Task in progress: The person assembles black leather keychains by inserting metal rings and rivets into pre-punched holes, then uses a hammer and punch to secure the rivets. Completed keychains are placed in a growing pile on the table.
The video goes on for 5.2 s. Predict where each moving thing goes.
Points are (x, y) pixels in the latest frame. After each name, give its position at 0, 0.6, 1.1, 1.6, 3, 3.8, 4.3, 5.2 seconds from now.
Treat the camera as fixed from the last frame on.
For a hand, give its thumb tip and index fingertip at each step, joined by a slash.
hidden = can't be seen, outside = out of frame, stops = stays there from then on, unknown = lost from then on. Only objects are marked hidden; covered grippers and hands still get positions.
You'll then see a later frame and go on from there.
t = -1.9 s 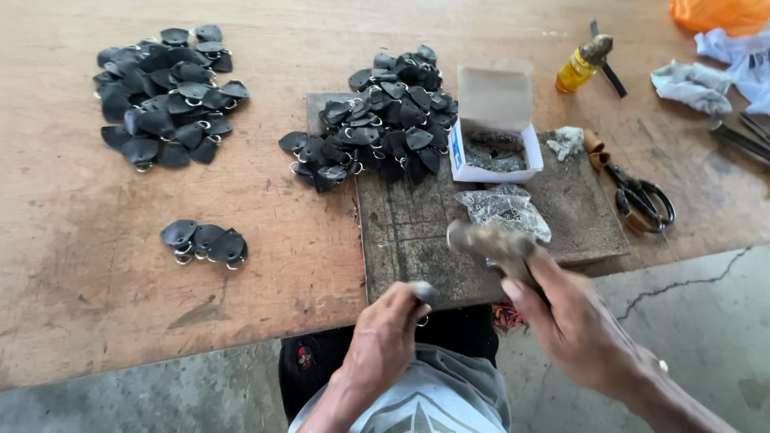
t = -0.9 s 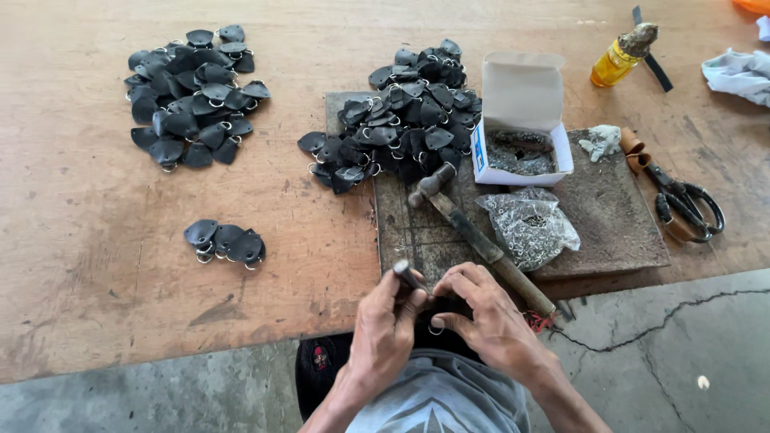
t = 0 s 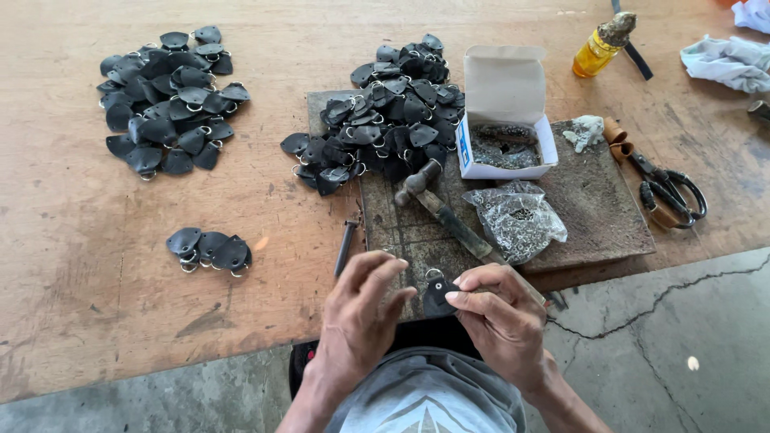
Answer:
black leather keychain with ring: (439, 296) (430, 296) (423, 296) (360, 277) (206, 271) stops
black leather keychain with ring: hidden hidden hidden hidden (337, 181) (414, 201) (432, 205) (425, 220)
left hand: (410, 292)/(401, 264) (423, 309)/(418, 295) (422, 311)/(414, 282) (361, 280)/(350, 262) (340, 198)/(341, 175) (420, 208)/(415, 187) (435, 211)/(422, 201) (416, 213)/(415, 197)
right hand: (450, 301)/(448, 296) (443, 302)/(440, 287) (437, 300)/(435, 286) (379, 281)/(372, 256) (413, 264)/(408, 241) (527, 227)/(533, 220) (534, 228)/(534, 224) (454, 207)/(448, 199)

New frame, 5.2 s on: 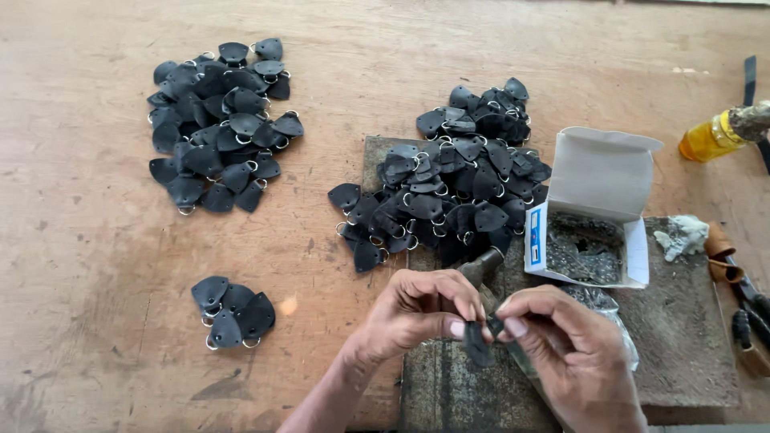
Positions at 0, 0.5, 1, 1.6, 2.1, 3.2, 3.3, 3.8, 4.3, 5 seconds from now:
black leather keychain with ring: (476, 343) (439, 340) (469, 345) (499, 320) (493, 304) (435, 315) (412, 320) (392, 316) (362, 330) (365, 333)
left hand: (467, 328)/(470, 313) (442, 319)/(448, 307) (462, 331)/(476, 314) (484, 315)/(483, 313) (478, 309)/(481, 301) (423, 332)/(423, 324) (400, 342)/(402, 333) (381, 338)/(386, 328) (351, 353)/(355, 340) (355, 353)/(359, 342)
right hand: (510, 325)/(505, 314) (465, 335)/(460, 335) (475, 337)/(484, 322) (601, 267)/(597, 257) (585, 263)/(584, 259) (601, 239)/(609, 244) (600, 233)/(608, 232) (617, 236)/(621, 232) (406, 365)/(402, 360) (383, 364)/(381, 352)

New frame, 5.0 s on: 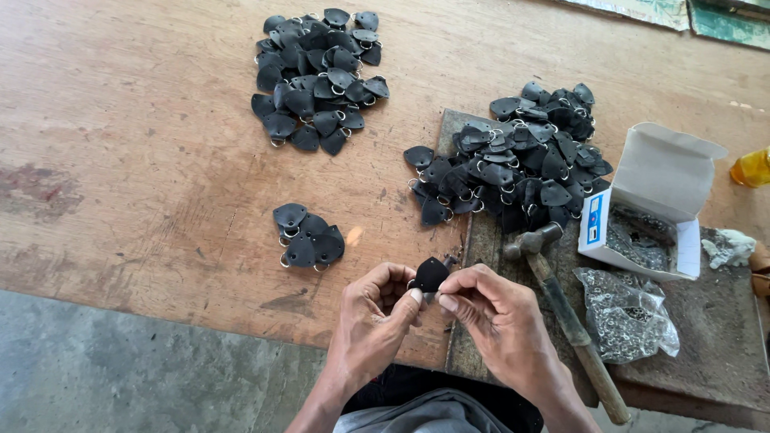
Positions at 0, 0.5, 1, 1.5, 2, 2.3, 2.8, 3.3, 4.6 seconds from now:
metal rivet punch: (446, 265) (446, 265) (446, 265) (446, 265) (426, 266) (416, 266) (498, 313) (497, 337) (494, 362)
black leather keychain with ring: (430, 275) (439, 273) (446, 275) (462, 288) (503, 331) (505, 335) (507, 342) (495, 369) (496, 385)
left hand: (418, 292)/(420, 285) (428, 293)/(430, 288) (438, 296)/(439, 284) (461, 296)/(452, 296) (460, 294)/(443, 273) (421, 281)/(417, 275) (503, 330)/(496, 320) (504, 352)/(488, 343) (496, 377)/(493, 364)
right hand: (445, 305)/(443, 294) (445, 298)/(442, 286) (445, 292)/(457, 272) (470, 307)/(477, 290) (514, 331)/(505, 312) (515, 365)/(512, 351) (497, 377)/(503, 360) (492, 398)/(496, 390) (495, 403)/(506, 397)

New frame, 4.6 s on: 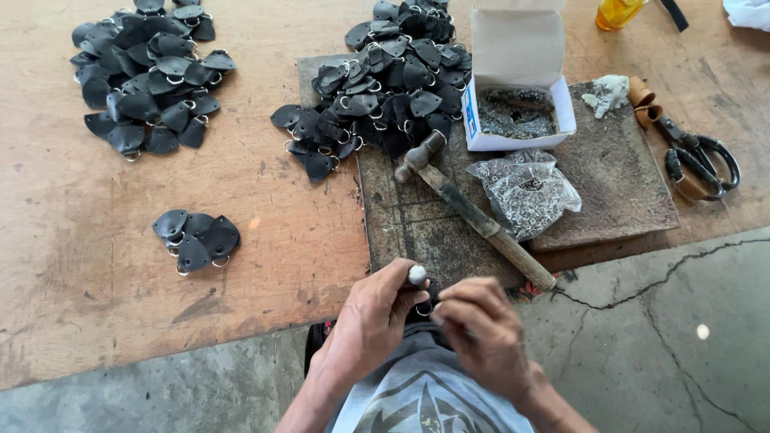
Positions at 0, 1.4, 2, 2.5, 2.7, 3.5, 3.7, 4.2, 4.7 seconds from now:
ball-peen hammer with wooden handle: (470, 213) (496, 231) (498, 239) (534, 274) (515, 300) (495, 213) (456, 194) (641, 240) (490, 234)
metal rivet punch: (417, 278) (432, 290) (433, 286) (436, 280) (434, 280) (438, 280) (435, 279) (438, 284) (431, 277)
left hand: (422, 291)/(415, 280) (426, 301)/(431, 279) (426, 298)/(431, 275) (431, 293)/(432, 272) (434, 292)/(434, 272) (431, 294)/(431, 277) stops
right hand: (433, 315)/(439, 305) (497, 242)/(509, 265) (494, 252)/(504, 257) (526, 291)/(527, 274) (521, 325)/(528, 318) (492, 232)/(500, 210) (443, 202)/(450, 171) (647, 278)/(618, 258) (495, 254)/(491, 215)

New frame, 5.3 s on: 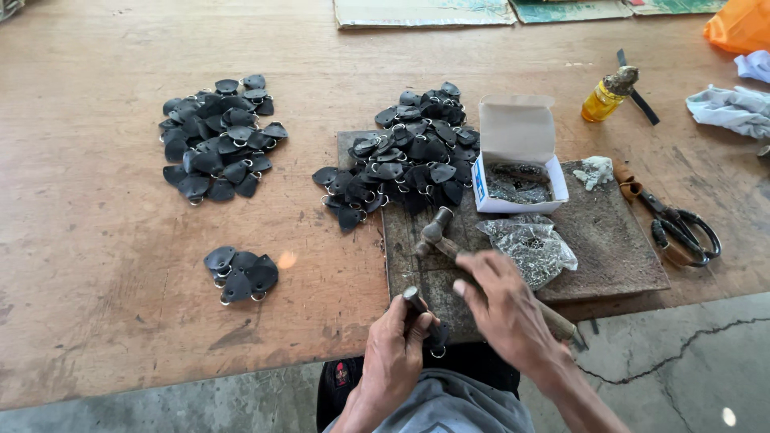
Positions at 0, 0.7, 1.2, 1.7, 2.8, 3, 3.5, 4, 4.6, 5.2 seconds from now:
metal rivet punch: (417, 303) (415, 274) (410, 259) stops
black leather keychain with ring: (437, 337) (445, 334) (432, 285) (417, 282) (423, 284) (420, 285) (427, 282) (319, 266) (291, 272) (264, 277)
left hand: (427, 313)/(421, 314) (422, 286)/(416, 282) (410, 267)/(404, 253) (417, 286)/(409, 275) (422, 294)/(421, 272) (420, 293)/(420, 273) (423, 294)/(425, 268) (318, 283)/(318, 264) (308, 294)/(288, 272) (367, 265)/(357, 242)
right hand: (456, 290)/(457, 261) (442, 343)/(445, 320) (441, 283)/(436, 272) (428, 302)/(428, 276) (426, 301)/(429, 294) (424, 299)/(429, 293) (424, 305)/(433, 302) (424, 311)/(428, 312) (419, 332)/(421, 328) (430, 313)/(431, 308)

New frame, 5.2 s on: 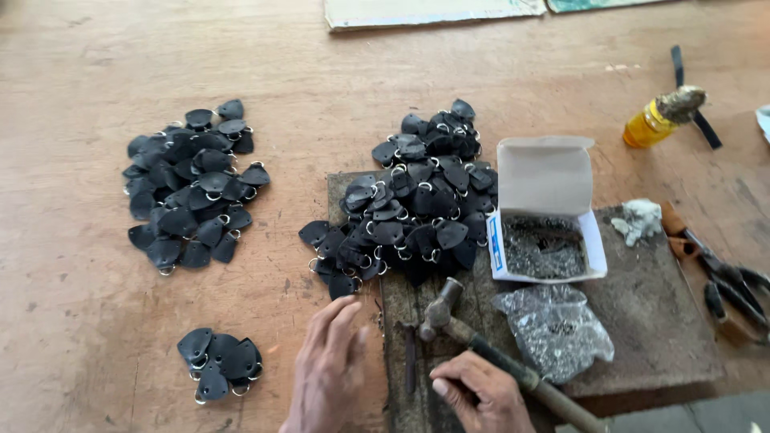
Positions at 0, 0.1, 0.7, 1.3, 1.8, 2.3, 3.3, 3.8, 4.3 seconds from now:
black leather keychain with ring: hidden hidden hidden (407, 277) (423, 305) (422, 307) (435, 338) (457, 355) (462, 364)
left hand: (364, 330)/(352, 302) (387, 319)/(376, 293) (399, 251)/(375, 223) (410, 286)/(408, 277) (430, 318)/(433, 299) (424, 331)/(422, 289) (422, 340)/(426, 327) (438, 355)/(442, 349) (440, 355)/(448, 351)
right hand: (435, 382)/(437, 375) (439, 381)/(441, 374) (424, 389)/(412, 360) (434, 339)/(426, 311) (513, 363)/(505, 345) (563, 329)/(558, 322) (581, 334)/(582, 329) (564, 341)/(564, 332) (488, 355)/(492, 347)

